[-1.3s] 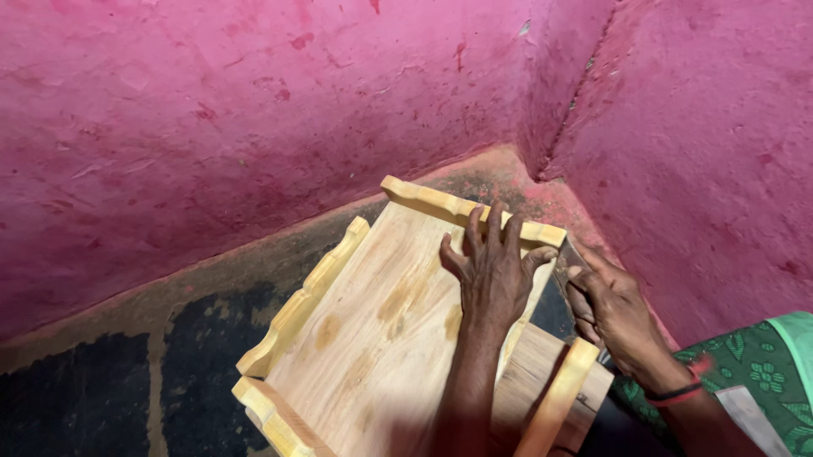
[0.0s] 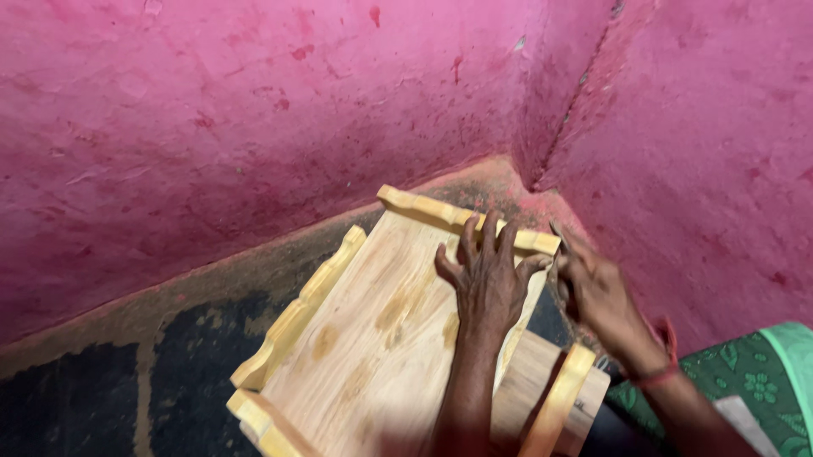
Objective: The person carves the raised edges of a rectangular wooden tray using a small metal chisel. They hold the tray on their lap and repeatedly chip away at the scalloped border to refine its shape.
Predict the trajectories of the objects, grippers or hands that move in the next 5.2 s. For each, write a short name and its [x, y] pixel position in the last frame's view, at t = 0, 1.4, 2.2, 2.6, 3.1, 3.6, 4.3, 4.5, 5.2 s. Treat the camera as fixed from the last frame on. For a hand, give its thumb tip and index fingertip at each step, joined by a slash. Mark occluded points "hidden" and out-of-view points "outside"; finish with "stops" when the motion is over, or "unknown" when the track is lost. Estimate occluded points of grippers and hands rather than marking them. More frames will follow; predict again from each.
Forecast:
small flat metal chisel: [563, 248] [565, 254] [559, 236] [560, 236] [558, 257] [554, 253] [571, 257] [560, 257] [606, 248]
right hand: [568, 262]/[559, 227] [569, 266]/[565, 228] [568, 270]/[561, 223] [563, 275]/[563, 235] [563, 265]/[561, 226] [562, 276]/[554, 240] [582, 271]/[573, 235] [570, 275]/[558, 240] [624, 274]/[612, 246]

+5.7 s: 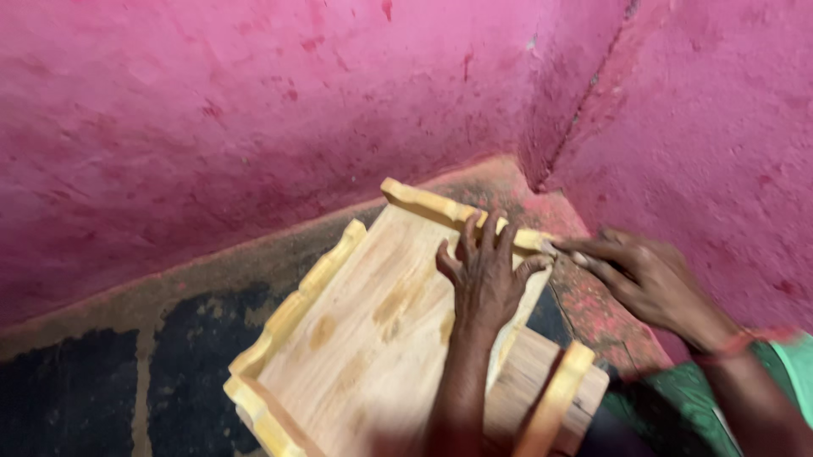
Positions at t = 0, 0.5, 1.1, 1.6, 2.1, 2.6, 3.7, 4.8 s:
small flat metal chisel: [561, 250] [568, 245] [548, 241] [574, 251] [566, 263] [563, 248] [567, 253] [569, 239]
right hand: [576, 264]/[564, 242] [578, 250]/[564, 236] [574, 255]/[555, 239] [589, 268]/[575, 243] [565, 264]/[546, 244] [570, 265]/[553, 235] [569, 256]/[559, 223] [575, 258]/[559, 228]

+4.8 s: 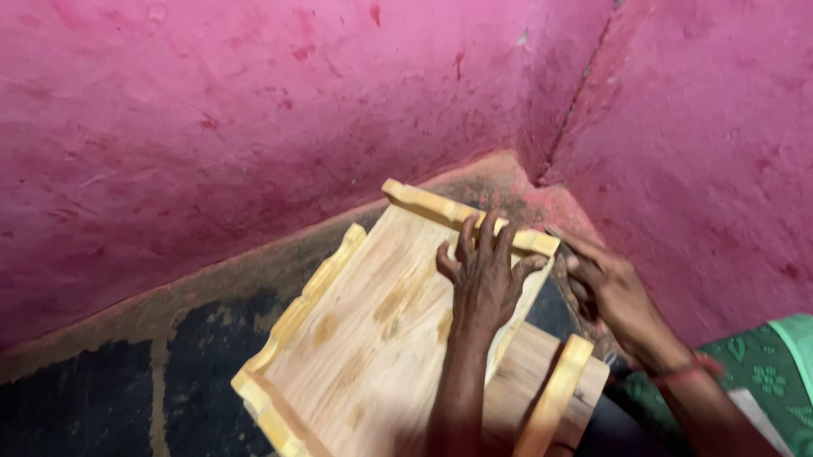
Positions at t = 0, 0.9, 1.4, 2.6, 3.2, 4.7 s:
small flat metal chisel: [563, 248] [566, 269] [550, 244] [576, 265] [543, 245] [566, 272]
right hand: [569, 266]/[553, 237] [567, 272]/[553, 242] [559, 270]/[539, 242] [580, 282]/[571, 256] [556, 273]/[542, 241] [556, 279]/[546, 249]

